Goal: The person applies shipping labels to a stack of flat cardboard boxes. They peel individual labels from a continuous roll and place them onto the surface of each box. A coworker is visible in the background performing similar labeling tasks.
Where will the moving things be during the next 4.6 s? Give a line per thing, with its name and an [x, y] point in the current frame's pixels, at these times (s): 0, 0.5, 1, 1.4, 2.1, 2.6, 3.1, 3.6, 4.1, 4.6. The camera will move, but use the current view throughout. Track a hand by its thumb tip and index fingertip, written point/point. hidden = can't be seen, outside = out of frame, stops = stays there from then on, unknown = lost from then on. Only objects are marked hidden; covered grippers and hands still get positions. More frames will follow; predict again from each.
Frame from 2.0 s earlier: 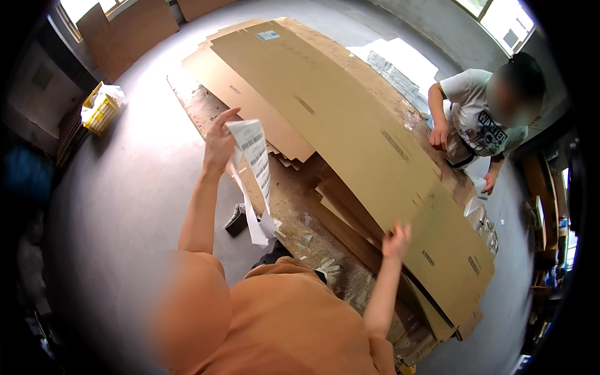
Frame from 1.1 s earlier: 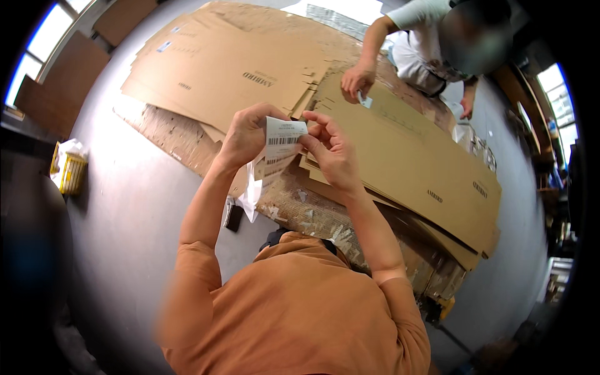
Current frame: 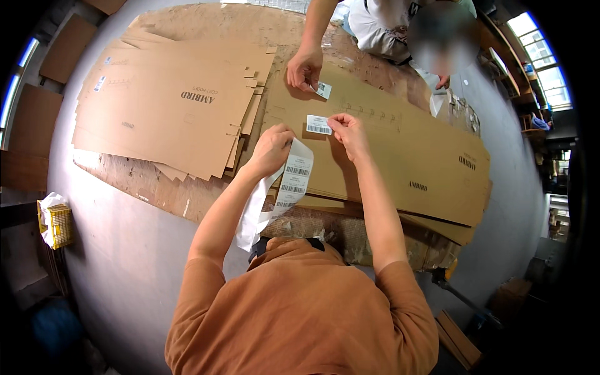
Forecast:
strip of barcode labels: [293, 180] [294, 179] [294, 180] [294, 179] [293, 184] [334, 208] [321, 225] [305, 189] [304, 186] [316, 190]
white barcode label: [319, 125] [324, 129] [317, 106] [314, 105] [105, 77] stops
white barcode label: hidden hidden hidden hidden hidden [375, 217] [349, 239] [339, 118] [318, 106] [320, 108]
left hand: [291, 144]/[293, 142] [292, 144]/[293, 141] [294, 144]/[295, 142] [292, 144]/[293, 141] [291, 146]/[290, 143] [333, 179]/[332, 173] [327, 203]/[325, 198] [296, 160]/[301, 157] [305, 144]/[310, 142] [312, 155]/[317, 153]
right hand: [330, 121]/[330, 122] [334, 125]/[334, 126] [327, 102]/[328, 103] [324, 102]/[327, 103] [353, 117]/[368, 102] [359, 198]/[363, 178] [340, 206]/[339, 197] [343, 110]/[341, 111] [327, 102]/[327, 103] [373, 127]/[380, 124]

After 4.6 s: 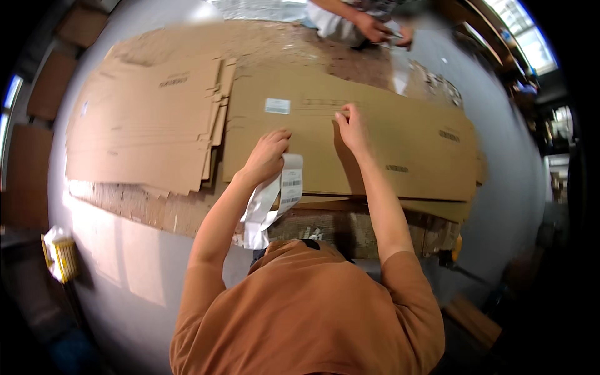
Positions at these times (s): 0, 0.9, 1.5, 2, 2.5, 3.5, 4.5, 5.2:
strip of barcode labels: [289, 187] [306, 195] [309, 189] [305, 186] [193, 256] [214, 235] [279, 177] [289, 178]
flat cardboard box: [356, 136] [358, 131] [353, 131] [357, 136] [146, 126] [130, 121] stops
white barcode label: hidden hidden hidden hidden hidden [189, 149] [292, 112] [277, 109]
left hand: [279, 154]/[284, 151] [306, 175]/[304, 171] [308, 172]/[307, 166] [293, 175]/[302, 170] [148, 264]/[135, 252] [185, 189]/[188, 190] [264, 146]/[258, 141] [276, 132]/[269, 128]
right hand: [339, 115]/[346, 110] [465, 176]/[470, 180] [476, 166]/[478, 171] [488, 197]/[486, 191] [244, 129]/[254, 119] unknown

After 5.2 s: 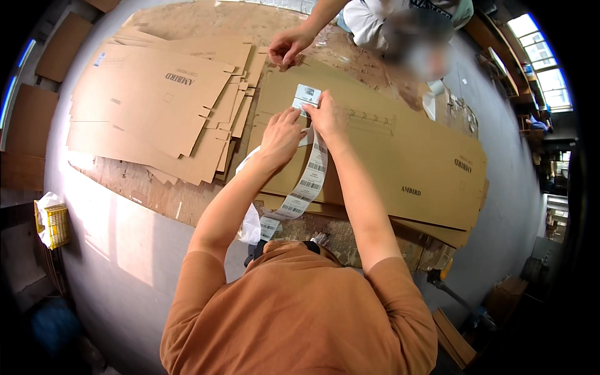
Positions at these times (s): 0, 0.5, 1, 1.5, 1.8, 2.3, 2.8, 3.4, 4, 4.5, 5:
strip of barcode labels: [308, 183] [298, 196] [307, 237] [294, 216] [295, 197] [295, 197] [301, 215] [303, 213] [299, 212] [328, 228] [346, 216]
flat cardboard box: hidden hidden [378, 152] [378, 152] [378, 152] [378, 152] [394, 160] [405, 160] [417, 163] [380, 139] [387, 161]
white barcode label: [303, 107] [93, 73] [93, 73] [93, 73] [93, 73] [93, 73] hidden hidden hidden hidden hidden
white barcode label: hidden [309, 184] [319, 236] [343, 145] [305, 106] [301, 110] stops
left hand: [304, 133]/[297, 128] [292, 166]/[293, 156] [309, 218]/[313, 213] [292, 179]/[291, 176] [290, 154]/[295, 152] [287, 146]/[295, 144] [298, 186]/[303, 184] [306, 183]/[304, 185] [307, 180]/[304, 181] [336, 210]/[340, 212] [352, 198]/[355, 187]
right hand: [310, 103]/[323, 102] [319, 187]/[322, 159] [331, 227]/[331, 214] [353, 143]/[351, 142] [315, 102]/[313, 103] [307, 105]/[313, 103] [434, 178]/[442, 177] [464, 208]/[469, 211] [483, 207]/[481, 205] [482, 202]/[480, 200] [494, 215]/[491, 215]

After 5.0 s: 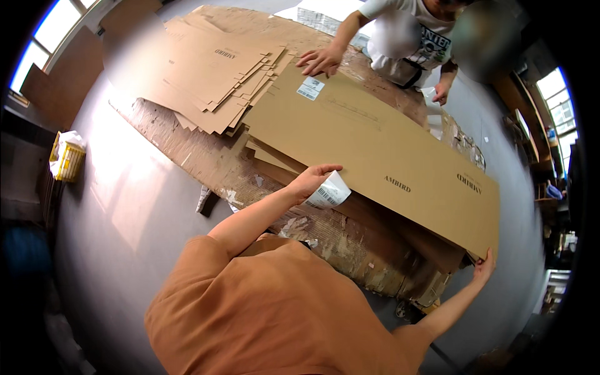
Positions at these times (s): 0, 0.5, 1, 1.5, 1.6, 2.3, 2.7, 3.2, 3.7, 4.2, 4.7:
strip of barcode labels: [328, 193] [238, 148] [171, 157] [210, 137] [226, 135] [270, 154] [268, 155] [268, 154] [268, 154] [268, 157] [291, 173]
flat cardboard box: [375, 150] [301, 101] [204, 62] [193, 64] stops
flat cardboard box: hidden hidden [362, 142] [362, 142] [362, 142] [362, 142] [362, 142] [362, 142] [362, 142] [362, 142] [383, 154]
white barcode label: hidden hidden hidden [203, 114] [222, 112] [317, 103] [305, 100] stops
left hand: [336, 174]/[342, 169] [224, 105]/[230, 100] [153, 144]/[153, 133] [213, 115]/[214, 110] [230, 116]/[232, 112] [282, 125]/[283, 124] [282, 125]/[282, 125] [283, 125]/[283, 123] [283, 125]/[281, 124] [281, 124]/[282, 122] [292, 154]/[295, 153]
right hand: [491, 247]/[489, 247] [433, 218]/[433, 215] [248, 91]/[251, 91] [226, 116]/[227, 108] [245, 118]/[245, 112] [331, 112]/[330, 115] [318, 106]/[317, 110] [318, 101]/[320, 104] [316, 102]/[321, 102] [328, 120]/[332, 106] [458, 236]/[460, 242]

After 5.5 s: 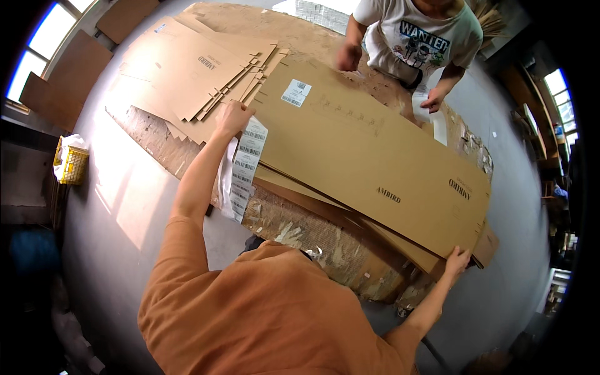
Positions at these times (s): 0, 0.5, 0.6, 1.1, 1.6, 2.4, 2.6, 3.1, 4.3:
strip of barcode labels: [246, 167] [247, 180] [245, 183] [234, 195] [207, 168] [197, 179] [185, 184] [176, 177] [114, 153]
flat cardboard box: [370, 157] [362, 155] [364, 157] [353, 165] [338, 183] [338, 170] [308, 136] [210, 106] [137, 104]
left hand: [252, 112]/[246, 115] [255, 134]/[252, 130] [253, 137]/[250, 132] [241, 173]/[241, 176] [231, 101]/[244, 112] [221, 99]/[247, 104] [193, 144]/[216, 131] [143, 117]/[154, 115] [49, 124]/[66, 111]
right hand: [459, 245]/[468, 248] [338, 205]/[352, 196] [338, 207]/[353, 196] [323, 214]/[313, 213] [294, 239]/[298, 220] [299, 228]/[302, 212] [288, 197]/[282, 183] [349, 190]/[360, 172] [290, 124]/[303, 119]

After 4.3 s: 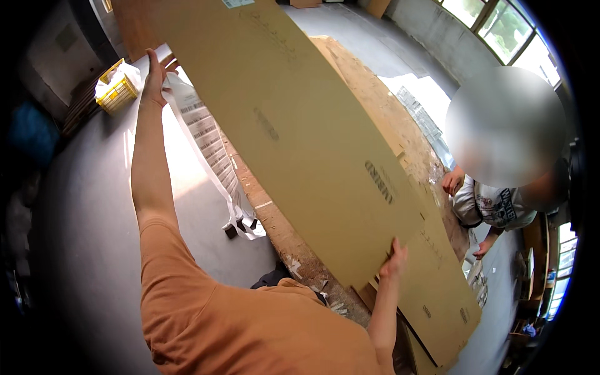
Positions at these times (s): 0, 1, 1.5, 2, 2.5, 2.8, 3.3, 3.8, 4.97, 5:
strip of barcode labels: [212, 150] [320, 255] [366, 292] [360, 292] [357, 291] [359, 292] [353, 285] [338, 246] [322, 246] [323, 245]
flat cardboard box: [295, 136] [320, 119] [320, 119] [320, 119] [320, 119] [320, 119] [320, 119] [332, 126] [328, 114] [330, 113]
left hand: [153, 50]/[181, 53] [320, 200]/[360, 203] [375, 276]/[388, 270] [362, 288]/[370, 282] [358, 286]/[368, 280] [352, 265]/[367, 247] [348, 258]/[356, 264] [323, 190]/[318, 193] [319, 174]/[320, 171] [318, 170]/[319, 168]
right hand: [397, 237]/[401, 233] [333, 255]/[322, 231] [374, 295]/[396, 268] [373, 294]/[375, 282] [367, 293]/[372, 281] [369, 293]/[373, 281] [364, 287]/[368, 274] [362, 282]/[360, 273] [357, 230]/[355, 222] [355, 219]/[353, 212]

